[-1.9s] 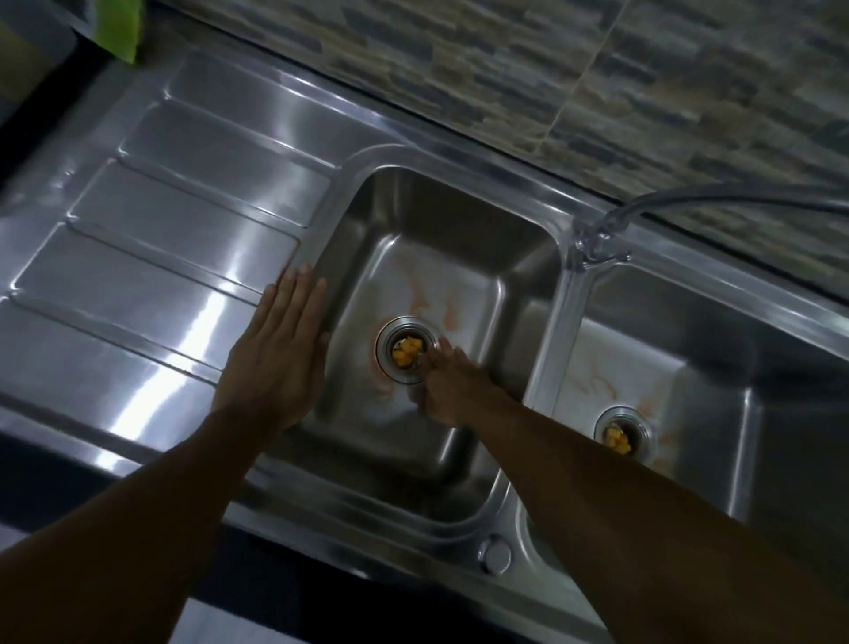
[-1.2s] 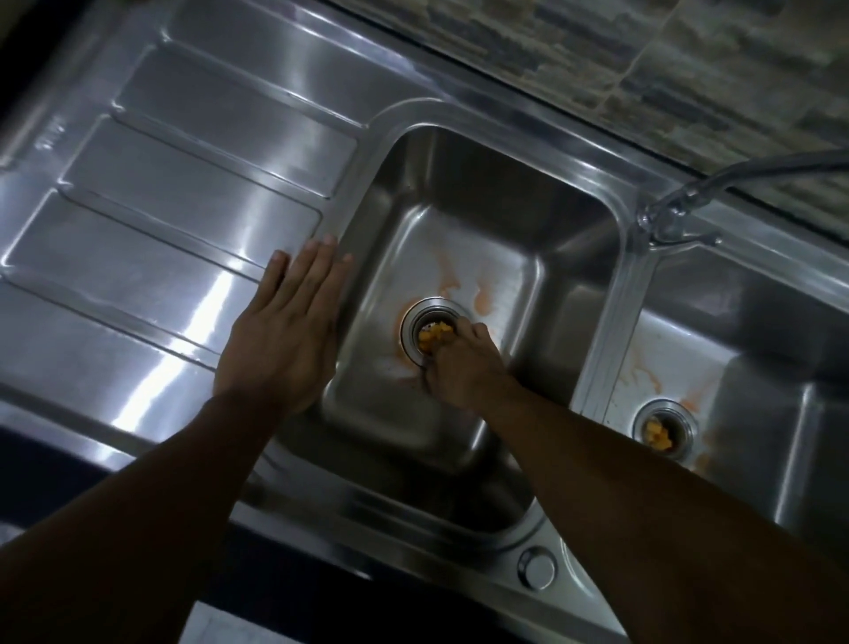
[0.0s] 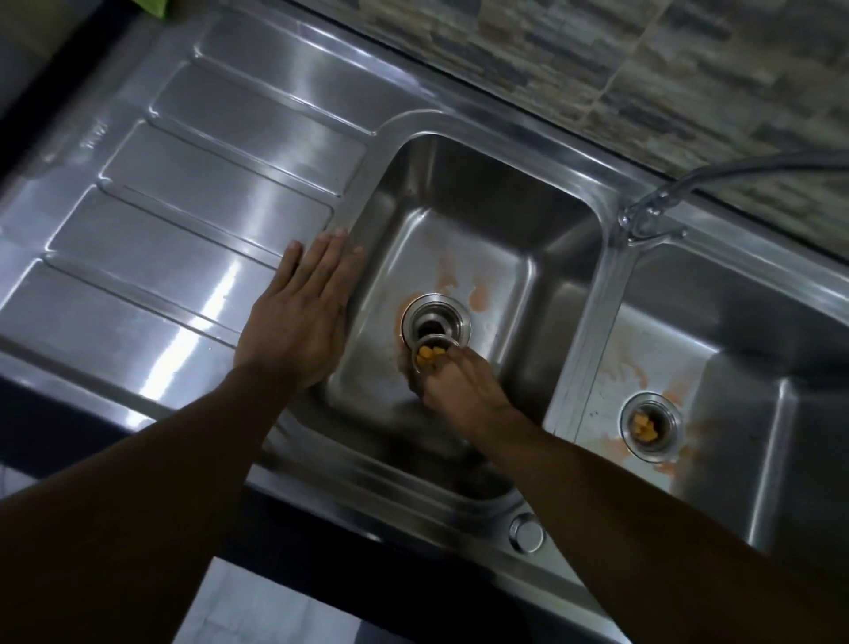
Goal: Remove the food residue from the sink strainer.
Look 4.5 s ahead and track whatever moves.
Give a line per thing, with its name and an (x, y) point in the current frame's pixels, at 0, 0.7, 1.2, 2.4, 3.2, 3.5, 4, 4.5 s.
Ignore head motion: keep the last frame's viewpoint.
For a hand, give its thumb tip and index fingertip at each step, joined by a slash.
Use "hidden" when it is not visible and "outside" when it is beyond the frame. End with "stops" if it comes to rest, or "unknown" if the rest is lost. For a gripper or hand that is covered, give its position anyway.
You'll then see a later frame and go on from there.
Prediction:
small metal sink strainer: (434, 355) (466, 362) (684, 425) (612, 450) stops
left hand: (351, 294)/(353, 248) (349, 304)/(352, 254) (579, 376)/(575, 324) (629, 380)/(636, 330) (637, 384)/(636, 332) (634, 385)/(631, 334) (626, 385)/(635, 336) (635, 391)/(635, 337)
right hand: (429, 385)/(424, 365) (465, 419)/(458, 388) (700, 471)/(706, 464) (611, 470)/(610, 432) (658, 460)/(649, 449) (641, 453)/(640, 437) (655, 462)/(649, 440) (661, 461)/(660, 440)

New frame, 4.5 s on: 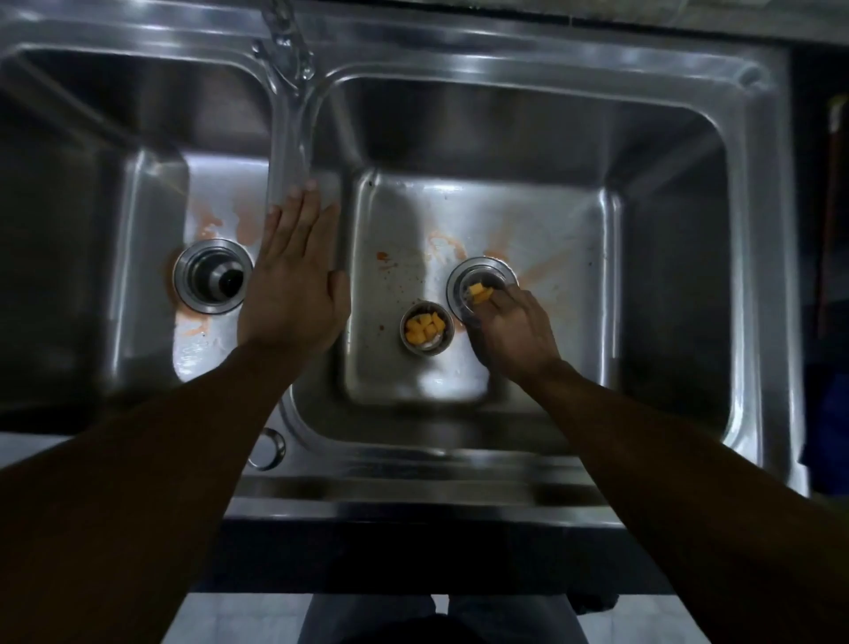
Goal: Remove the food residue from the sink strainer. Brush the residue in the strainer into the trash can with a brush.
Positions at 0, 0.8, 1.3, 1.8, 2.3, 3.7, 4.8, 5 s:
small metal sink strainer: (426, 328) (426, 328) (426, 328) (426, 328) (426, 328) (427, 331) (529, 346) (707, 455)
small metal sink strainer: (480, 291) (495, 337) (495, 346) (508, 344) stops
thin red-handled brush: (830, 212) (830, 212) (830, 212) (830, 212) (846, 208) (603, 394) (705, 503) outside
left hand: (334, 259)/(323, 199) (337, 260)/(324, 198) (339, 277)/(325, 209) (546, 390)/(536, 332) (588, 426)/(574, 376) (445, 371)/(413, 316) (571, 419)/(546, 326) (748, 557)/(761, 423)
right hand: (477, 323)/(480, 301) (484, 365)/(498, 308) (477, 368)/(499, 307) (661, 331)/(657, 297) outside (587, 428)/(589, 385) (719, 510)/(726, 470) outside

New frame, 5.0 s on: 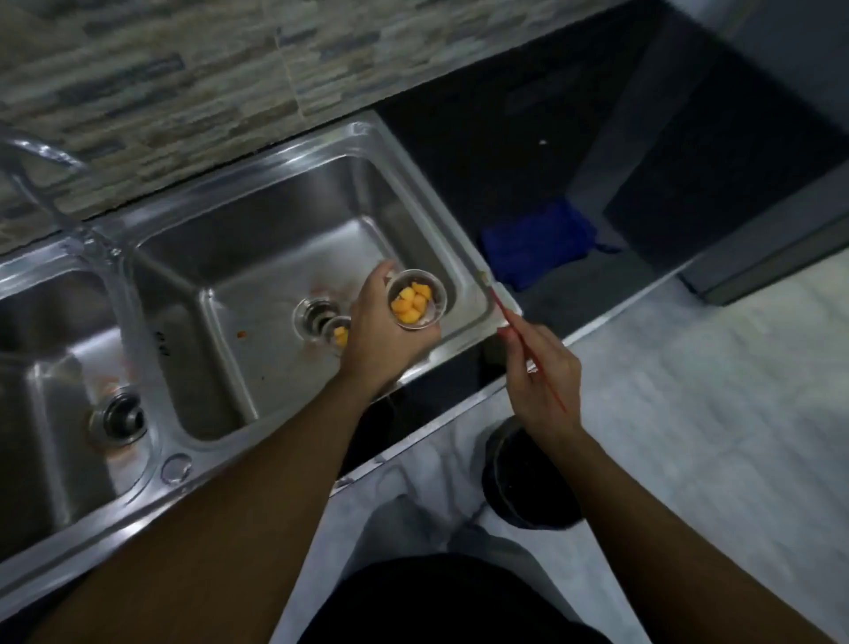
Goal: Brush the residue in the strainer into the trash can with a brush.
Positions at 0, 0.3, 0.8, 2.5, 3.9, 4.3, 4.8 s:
small metal sink strainer: (415, 300) (567, 337) (596, 434) (559, 457) (556, 461) stops
thin red-handled brush: (525, 345) (662, 390) (694, 495) (596, 520) (597, 513) (605, 521) (607, 517)
left hand: (439, 328)/(401, 265) (591, 371)/(573, 317) (609, 466)/(602, 411) (556, 477)/(568, 447) (554, 480)/(563, 452) (549, 481)/(560, 455) (545, 480)/(553, 453)
right hand: (514, 333)/(510, 308) (659, 375)/(655, 353) (690, 481)/(692, 466) (594, 496)/(588, 489) (595, 493)/(589, 485) (602, 502)/(598, 495) (605, 500)/(597, 494)

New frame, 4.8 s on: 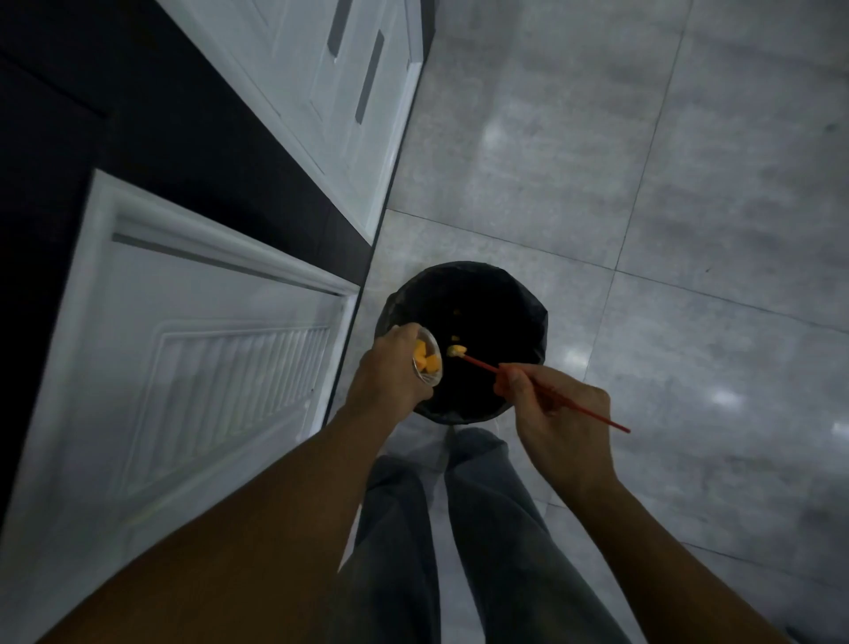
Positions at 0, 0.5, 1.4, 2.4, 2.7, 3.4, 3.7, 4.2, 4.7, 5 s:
small metal sink strainer: (424, 356) (430, 355) (424, 363) hidden outside outside outside stops
thin red-handled brush: (539, 389) (513, 406) (561, 398) hidden hidden outside outside outside hidden hidden
left hand: (438, 388)/(425, 338) (439, 385)/(432, 338) (441, 399)/(411, 327) unknown
right hand: (517, 372)/(504, 366) (490, 391)/(478, 381) (541, 372)/(524, 346) unknown

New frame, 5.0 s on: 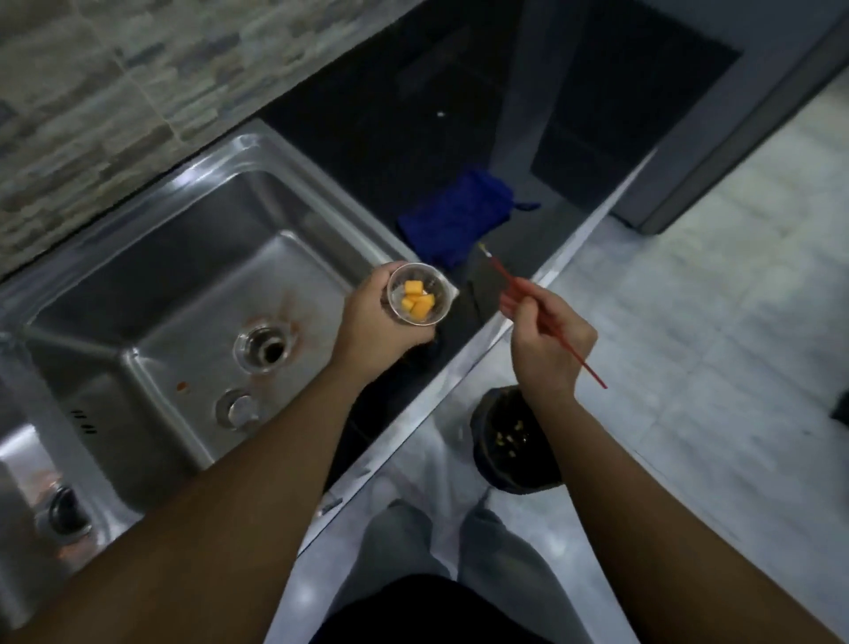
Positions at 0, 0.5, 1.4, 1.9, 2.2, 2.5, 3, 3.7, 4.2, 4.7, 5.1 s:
small metal sink strainer: (418, 295) (580, 366) (547, 410) (546, 408) (542, 409) (548, 413) (543, 416) (540, 419) (540, 420) (551, 419) (554, 330)
thin red-handled brush: (543, 316) (683, 421) (591, 465) (582, 454) (591, 463) (579, 458) (588, 467) (594, 467) (593, 471) (629, 478) (660, 382)
left hand: (435, 333)/(416, 274) (588, 398)/(581, 349) (548, 429)/(549, 396) (545, 427)/(550, 397) (543, 427)/(546, 398) (549, 427)/(553, 402) (544, 430)/(548, 405) (538, 435)/(541, 404) (537, 435)/(542, 402) (552, 440)/(555, 398) (574, 366)/(558, 304)
right hand: (529, 298)/(517, 281) (677, 396)/(663, 383) (584, 447)/(582, 435) (576, 438)/(568, 426) (582, 447)/(577, 434) (572, 442)/(566, 429) (578, 450)/(573, 437) (584, 450)/(581, 437) (583, 455)/(580, 443) (617, 460)/(618, 444) (654, 364)/(643, 346)

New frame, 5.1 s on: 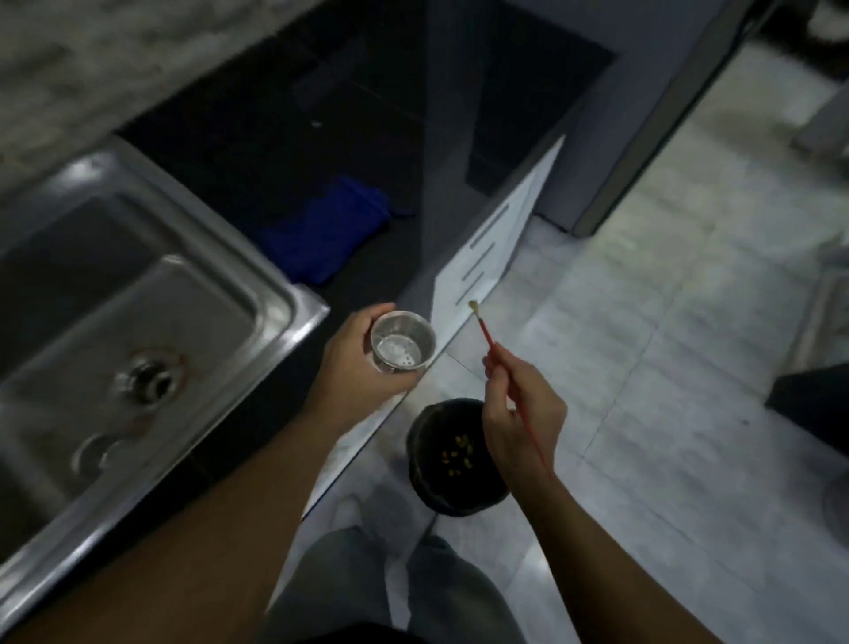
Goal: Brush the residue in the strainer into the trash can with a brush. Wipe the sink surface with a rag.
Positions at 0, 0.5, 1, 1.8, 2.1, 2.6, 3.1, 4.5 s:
small metal sink strainer: (401, 341) (121, 346) (166, 398) (182, 389) stops
thin red-handled brush: (511, 386) (162, 322) (140, 351) (143, 347) (131, 328) (142, 166) (158, 169) (158, 162)
left hand: (421, 379)/(400, 313) (144, 372)/(103, 325) (171, 414)/(143, 379) (176, 413)/(130, 367) (129, 408)/(152, 409) (168, 385)/(180, 376) (168, 381)/(168, 362) (272, 247)/(263, 222)
right hand: (502, 367)/(492, 348) (190, 312)/(164, 289) (151, 349)/(158, 342) (162, 342)/(157, 340) (154, 325)/(138, 310) (149, 205)/(142, 179) (221, 190)/(147, 159) (319, 253)/(294, 200)

